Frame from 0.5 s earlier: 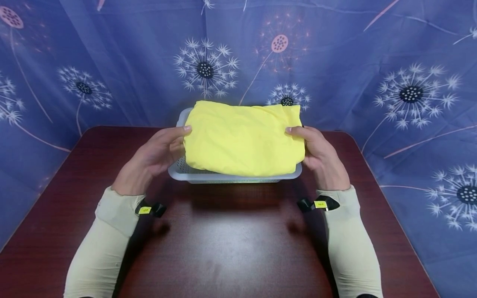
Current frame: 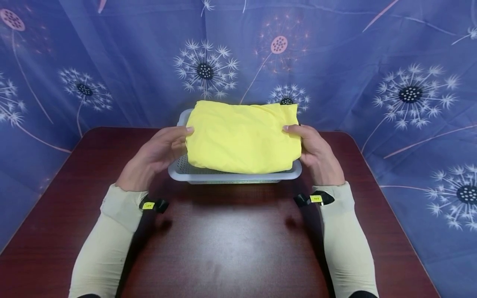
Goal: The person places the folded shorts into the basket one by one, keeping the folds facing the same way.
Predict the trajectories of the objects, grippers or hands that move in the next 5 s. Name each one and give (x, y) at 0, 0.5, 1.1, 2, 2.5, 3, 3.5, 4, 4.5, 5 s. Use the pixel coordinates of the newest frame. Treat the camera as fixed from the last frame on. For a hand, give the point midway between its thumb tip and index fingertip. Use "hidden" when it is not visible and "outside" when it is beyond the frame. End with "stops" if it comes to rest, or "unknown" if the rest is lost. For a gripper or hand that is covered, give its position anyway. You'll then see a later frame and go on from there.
folded yellow shorts: (244, 138) (243, 137) (242, 139) (240, 141) (240, 142) (239, 143) stops
left hand: (199, 131) (201, 133) (202, 135) (201, 135) (201, 136) (201, 139) stops

